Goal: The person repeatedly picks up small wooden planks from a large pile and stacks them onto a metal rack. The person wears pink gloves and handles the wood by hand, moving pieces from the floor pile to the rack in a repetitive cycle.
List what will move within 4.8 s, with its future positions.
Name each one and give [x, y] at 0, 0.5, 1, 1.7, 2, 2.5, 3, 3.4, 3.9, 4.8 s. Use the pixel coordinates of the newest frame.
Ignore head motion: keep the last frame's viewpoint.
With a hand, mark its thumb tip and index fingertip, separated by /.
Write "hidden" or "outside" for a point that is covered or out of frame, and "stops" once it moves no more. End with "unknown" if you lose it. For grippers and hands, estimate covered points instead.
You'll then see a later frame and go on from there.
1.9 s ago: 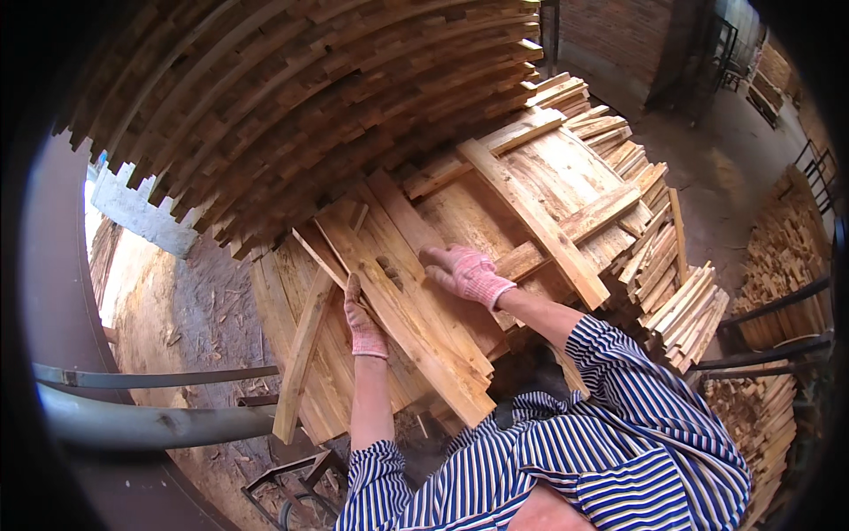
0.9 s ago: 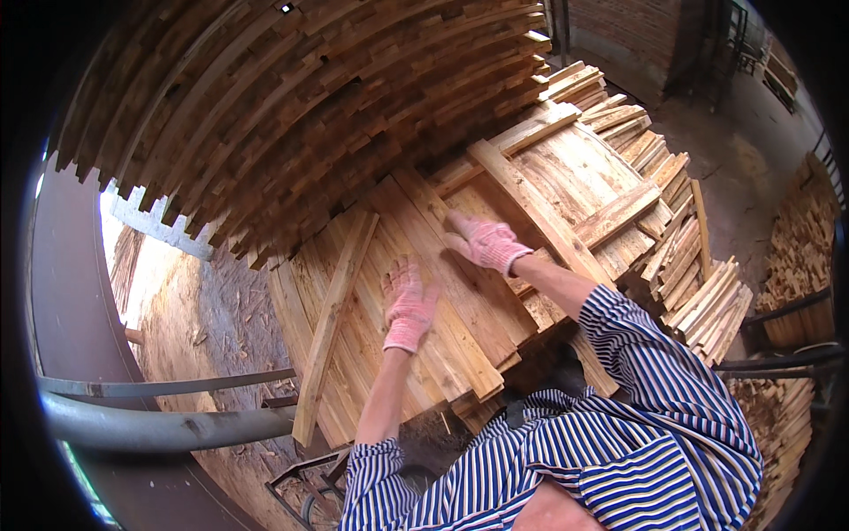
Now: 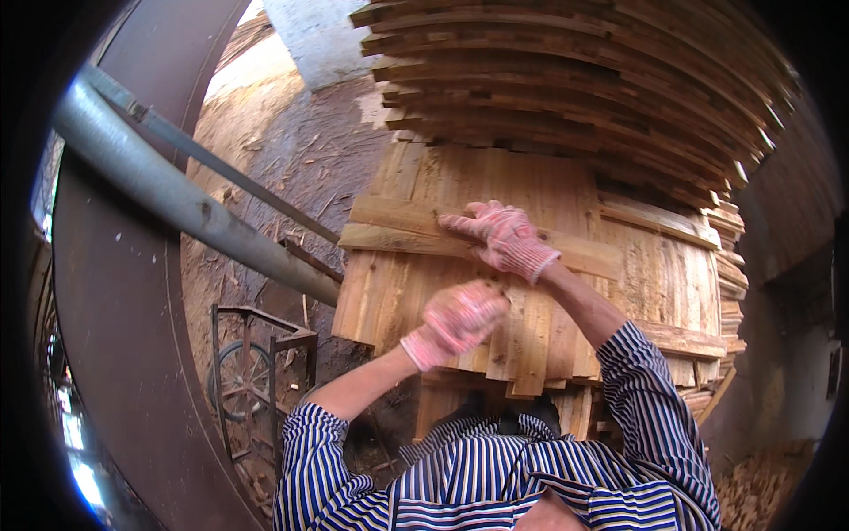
narrow wooden slat: [444, 247] [452, 249] [497, 167] hidden hidden hidden hidden hidden hidden hidden
flat wooden slat: [484, 232] [475, 237] [522, 170] hidden hidden hidden hidden hidden hidden hidden
bundle of wooden planks: hidden hidden hidden [672, 457] [672, 457] [672, 457] [672, 465] [675, 461] [672, 463] [739, 436]
left hand: [492, 317]/[499, 301] [406, 252]/[410, 216] [437, 180]/[445, 152] [568, 339]/[582, 295] [634, 453]/[635, 438] [653, 443]/[645, 441] [650, 459]/[644, 447] [657, 450]/[648, 450] [643, 448]/[626, 459] [704, 467]/[709, 426]
right hand: [467, 255]/[445, 223] [525, 252]/[497, 223] [509, 179]/[516, 158] [606, 454]/[612, 460] [608, 476]/[602, 481] [615, 469]/[607, 472] [635, 471]/[622, 459] [656, 451]/[646, 468] [644, 458]/[624, 463] [681, 454]/[679, 456]

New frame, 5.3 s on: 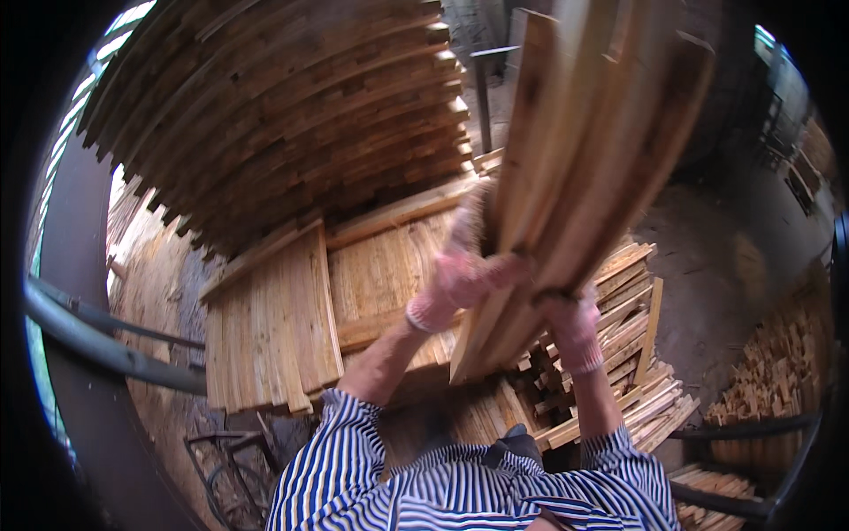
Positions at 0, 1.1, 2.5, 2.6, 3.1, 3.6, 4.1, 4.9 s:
bundle of wooden planks: [564, 186] [323, 312] [319, 311] [321, 312] [340, 300] [331, 310] [362, 299] [433, 321]
bundle of pale wooden planks: hidden hidden hidden hidden hidden hidden [557, 409] [607, 419]
left hand: [528, 260]/[494, 186] [301, 278]/[333, 267] [290, 282]/[305, 274] [295, 281]/[308, 276] [318, 280]/[341, 274] [302, 293]/[322, 286] [367, 277]/[359, 254] [496, 417]/[512, 426]
right hand: [533, 301]/[538, 279] [308, 299]/[335, 254] [326, 285]/[353, 260] [328, 284]/[354, 258] [347, 282]/[375, 254] [336, 262]/[355, 248] [370, 260]/[386, 253] [545, 435]/[549, 442]

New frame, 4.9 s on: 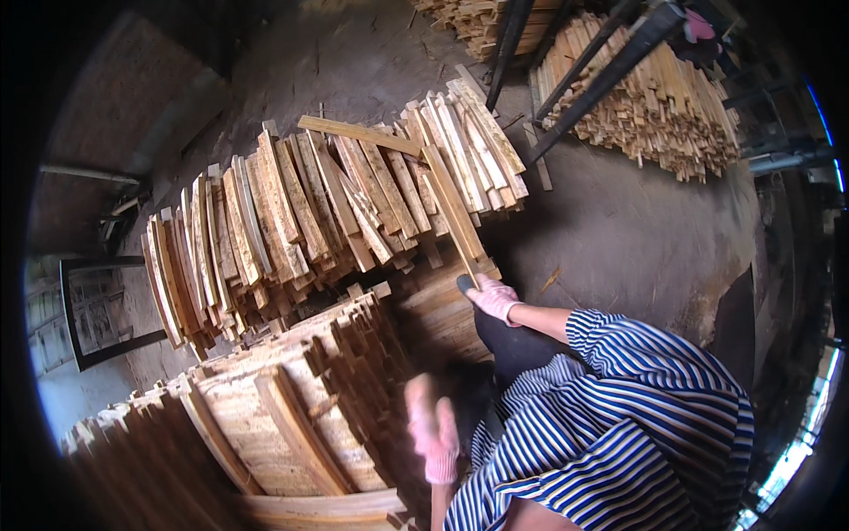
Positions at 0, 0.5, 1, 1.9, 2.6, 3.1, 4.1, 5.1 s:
bundle of pale wooden planks: [455, 212] [452, 211] [454, 215] [511, 190] [456, 185] [456, 214] [278, 512] [336, 530]
left hand: [431, 420]/[445, 390] [471, 290]/[458, 288] [471, 282]/[469, 279] [493, 205]/[462, 199] [478, 247]/[461, 236] [480, 244]/[470, 253] [321, 511]/[305, 499] outside
right hand: [466, 294]/[475, 282] [465, 233]/[488, 225] [471, 257]/[487, 243] [509, 259]/[520, 240] [466, 209]/[465, 214] [484, 252]/[483, 239] [320, 492]/[253, 476] [304, 515]/[293, 496]

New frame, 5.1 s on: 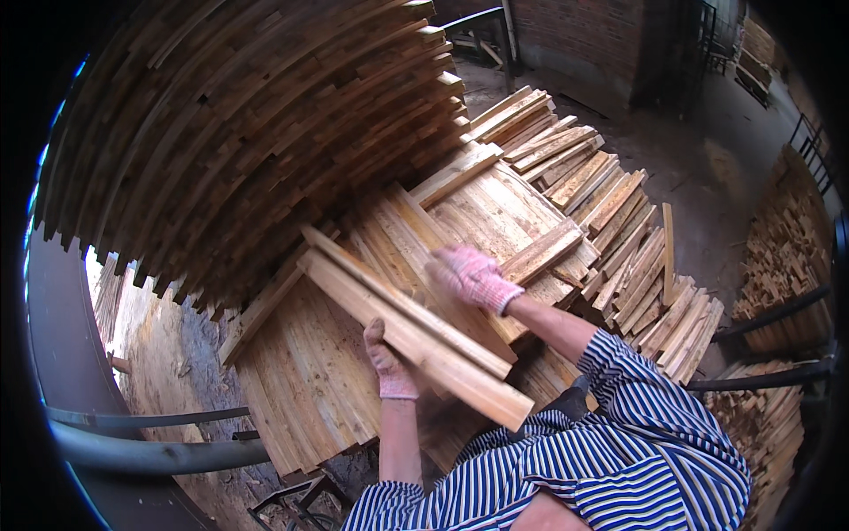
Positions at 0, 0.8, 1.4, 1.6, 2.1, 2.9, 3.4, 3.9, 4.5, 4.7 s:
bundle of pale wooden planks: [418, 312] [438, 282] [448, 271] [445, 286] [478, 265] stops
yellowish wooden plank: [669, 252] [669, 252] [669, 252] [669, 252] [669, 252] [669, 252] [658, 248] [659, 275] [655, 299] [658, 305]
bundle of brown wooden planks: hidden hidden hidden hidden [633, 281] [633, 281] [633, 281] [638, 283] [639, 301] [643, 305]
left hand: [373, 323]/[392, 304] [388, 274]/[418, 258] [435, 254]/[410, 237] [429, 259]/[404, 244] [477, 237]/[475, 223] [603, 351]/[592, 350] [595, 318]/[587, 322] [600, 315]/[598, 320] [629, 334]/[627, 340] [628, 348]/[623, 352]
right hand: [429, 275]/[430, 263] [427, 318]/[428, 266] [440, 226]/[442, 217] [450, 240]/[456, 212] [472, 349]/[483, 310] [637, 359]/[649, 351] [653, 303]/[669, 297] [642, 295]/[651, 298] [640, 325]/[645, 331] [641, 330]/[638, 330]

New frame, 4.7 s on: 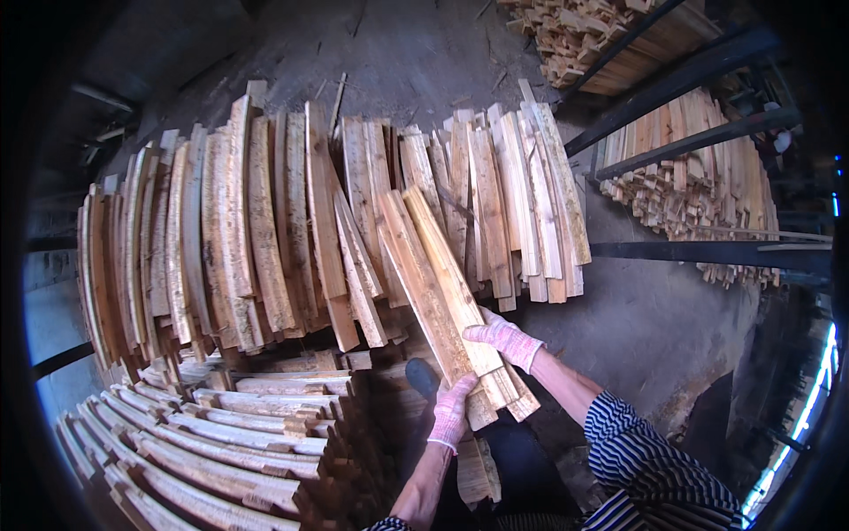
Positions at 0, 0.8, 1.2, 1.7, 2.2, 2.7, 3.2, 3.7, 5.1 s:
yellowish wooden plank: [451, 276] hidden hidden hidden hidden outside hidden hidden hidden
bundle of brown wooden planks: [427, 299] hidden hidden hidden outside outside hidden hidden hidden

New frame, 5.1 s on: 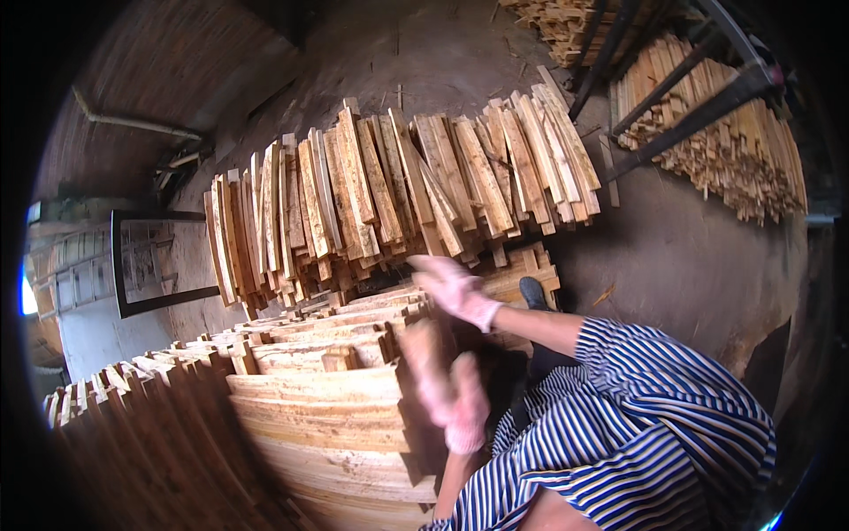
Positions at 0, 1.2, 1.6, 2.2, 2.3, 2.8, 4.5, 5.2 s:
pair of narrow wooden planks: hidden [423, 195] [430, 213] [460, 219] [461, 215] [494, 197] [335, 428] [303, 373]
small bunch of wooden planks: [358, 179] [358, 179] [358, 179] [372, 177] [389, 185] [461, 211] [336, 453] [314, 410]
left hand: [459, 362]/[421, 329] [445, 228]/[426, 226] [385, 219]/[357, 212] [393, 196]/[384, 202] [412, 200]/[405, 206] [484, 231]/[478, 241] [285, 462]/[280, 449] [322, 445]/[308, 472]
right hand: [416, 284]/[412, 265] [431, 210]/[431, 203] [439, 238]/[442, 211] [464, 252]/[465, 217] [468, 245]/[468, 212] [501, 225]/[493, 207] [328, 478]/[288, 435] [284, 377]/[271, 369]

